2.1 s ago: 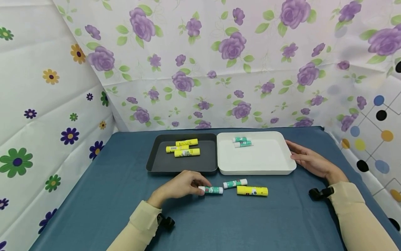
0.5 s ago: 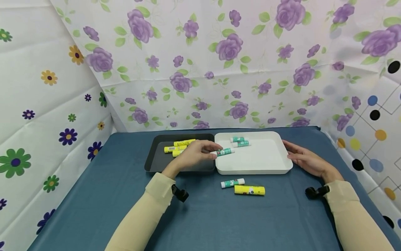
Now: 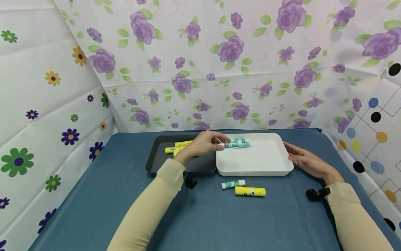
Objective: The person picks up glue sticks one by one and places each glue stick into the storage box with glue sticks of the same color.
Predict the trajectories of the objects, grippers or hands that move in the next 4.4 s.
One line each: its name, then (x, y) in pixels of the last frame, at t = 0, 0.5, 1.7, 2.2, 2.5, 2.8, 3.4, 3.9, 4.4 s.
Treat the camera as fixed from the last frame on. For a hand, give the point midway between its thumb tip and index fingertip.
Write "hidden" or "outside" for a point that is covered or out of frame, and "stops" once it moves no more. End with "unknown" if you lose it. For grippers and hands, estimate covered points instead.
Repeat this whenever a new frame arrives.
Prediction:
green and white glue stick: (230, 145) (239, 139) (241, 145) (239, 148) stops
left hand: (225, 144) (233, 139) (235, 144) (233, 147) (232, 146) (231, 146) (230, 146) (230, 145) (229, 141)

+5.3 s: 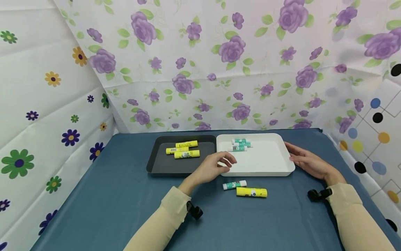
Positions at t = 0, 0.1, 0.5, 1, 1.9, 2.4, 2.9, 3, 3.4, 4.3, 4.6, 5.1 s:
yellow glue stick: (252, 192) (252, 192) (252, 192) (252, 192) (251, 193) (252, 193) (253, 195) (253, 196) (254, 196) (245, 185) (231, 169) (209, 149)
left hand: (230, 164) (230, 168) (233, 174) (240, 186) (241, 190) (243, 193) (243, 194) (243, 194) (245, 196) (236, 183) (223, 169) (203, 150)

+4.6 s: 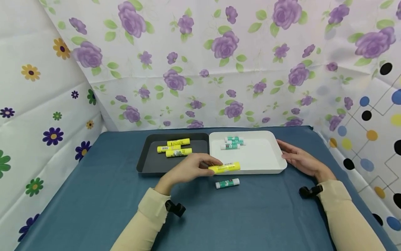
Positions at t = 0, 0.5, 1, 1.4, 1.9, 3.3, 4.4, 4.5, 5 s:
yellow glue stick: (224, 168) (201, 148) (195, 140) (195, 141) (193, 144) stops
left hand: (216, 168) (195, 149) (190, 139) (190, 140) (188, 142) (187, 143) (197, 140) (199, 142) (211, 162)

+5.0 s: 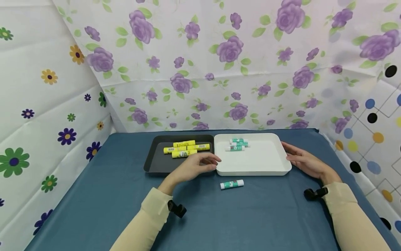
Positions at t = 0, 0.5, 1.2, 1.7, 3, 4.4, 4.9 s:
green and white glue stick: (232, 184) (232, 184) (232, 184) (232, 184) (232, 187) (248, 138) (252, 133)
left hand: (216, 162) (220, 174) (224, 180) (227, 184) (226, 185) (240, 137) (244, 133)

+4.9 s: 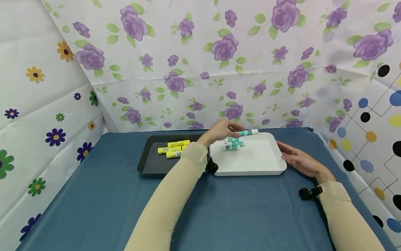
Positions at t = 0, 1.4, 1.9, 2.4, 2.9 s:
green and white glue stick: (247, 132) (255, 139) stops
left hand: (239, 133) (249, 138) stops

